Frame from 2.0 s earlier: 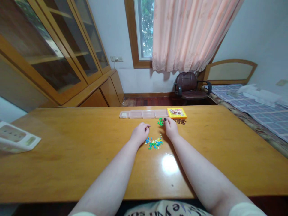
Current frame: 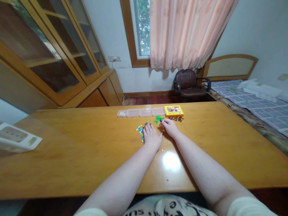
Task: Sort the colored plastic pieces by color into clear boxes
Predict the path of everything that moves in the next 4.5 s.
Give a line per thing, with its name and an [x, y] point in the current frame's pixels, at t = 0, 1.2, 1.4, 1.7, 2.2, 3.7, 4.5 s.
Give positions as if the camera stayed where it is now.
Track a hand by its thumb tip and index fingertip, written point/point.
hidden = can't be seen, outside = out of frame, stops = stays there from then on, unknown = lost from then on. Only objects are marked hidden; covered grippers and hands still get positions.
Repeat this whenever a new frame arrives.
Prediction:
pile of blue, yellow and white plastic pieces: [141, 132] [150, 135] [150, 135] [150, 136] [151, 137] stops
left hand: [160, 133]/[152, 125] [145, 131]/[151, 129] [145, 130]/[150, 130] [145, 130]/[150, 129] [146, 131]/[151, 131] [148, 132]/[154, 132] [149, 133]/[155, 131]
right hand: [161, 122]/[161, 125] [157, 130]/[153, 129] [157, 129]/[154, 129] [155, 132]/[151, 128] [155, 131]/[152, 127] [157, 128]/[156, 132] [157, 125]/[157, 131]

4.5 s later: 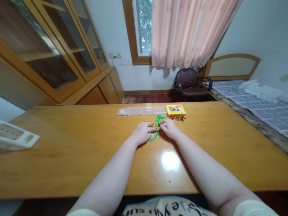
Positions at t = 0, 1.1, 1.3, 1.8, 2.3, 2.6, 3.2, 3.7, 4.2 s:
pile of blue, yellow and white plastic pieces: [153, 136] [152, 137] [153, 138] [150, 137] [151, 138] [151, 138] [149, 130] [148, 129] [148, 132]
left hand: [150, 132]/[156, 131] [149, 132]/[154, 133] [152, 134]/[157, 135] [147, 130]/[151, 132] [149, 132]/[153, 136] [148, 131]/[152, 134] [148, 139]/[150, 141] [148, 138]/[154, 137] [146, 135]/[150, 135]
right hand: [159, 124]/[159, 130] [158, 126]/[159, 133] [159, 125]/[159, 133] [159, 125]/[161, 133] [156, 131]/[158, 137] stops

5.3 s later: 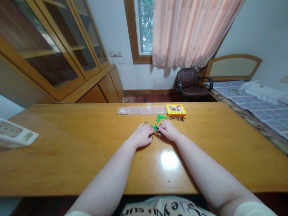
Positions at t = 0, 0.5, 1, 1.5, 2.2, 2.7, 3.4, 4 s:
left hand: [152, 138]/[157, 134] [152, 132]/[154, 129] [151, 129]/[154, 124] [149, 126]/[153, 120] [147, 124]/[150, 120] [145, 123]/[147, 119] [142, 121]/[143, 117] [158, 137]/[160, 128]
right hand: [157, 128]/[158, 133] [159, 124]/[161, 130] [160, 123]/[160, 125] [157, 126]/[156, 125] [158, 125]/[161, 118] [160, 124]/[162, 125] [160, 122]/[161, 117] [163, 119]/[157, 119]

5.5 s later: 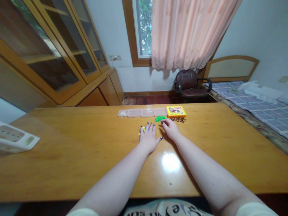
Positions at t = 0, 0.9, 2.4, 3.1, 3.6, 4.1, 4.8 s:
left hand: [161, 137]/[155, 126] [149, 133]/[143, 122] [142, 126]/[146, 122] [141, 125]/[143, 120] [141, 125]/[145, 123] [138, 124]/[143, 123] [140, 125]/[144, 126]
right hand: [162, 123]/[160, 123] [151, 124]/[150, 125] [149, 122]/[150, 127] [149, 123]/[147, 125] [149, 123]/[148, 125] [148, 122]/[148, 126] [149, 121]/[149, 125]

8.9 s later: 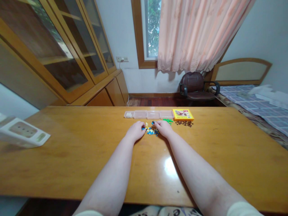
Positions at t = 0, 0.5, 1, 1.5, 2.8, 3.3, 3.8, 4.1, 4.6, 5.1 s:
left hand: [145, 129]/[145, 129] [141, 125]/[143, 124] [140, 129]/[140, 128] [142, 124]/[144, 122] [138, 126]/[140, 126] [139, 127]/[142, 127] [146, 128]/[150, 123] [145, 128]/[149, 128] [143, 127]/[147, 127] [150, 129]/[146, 122]

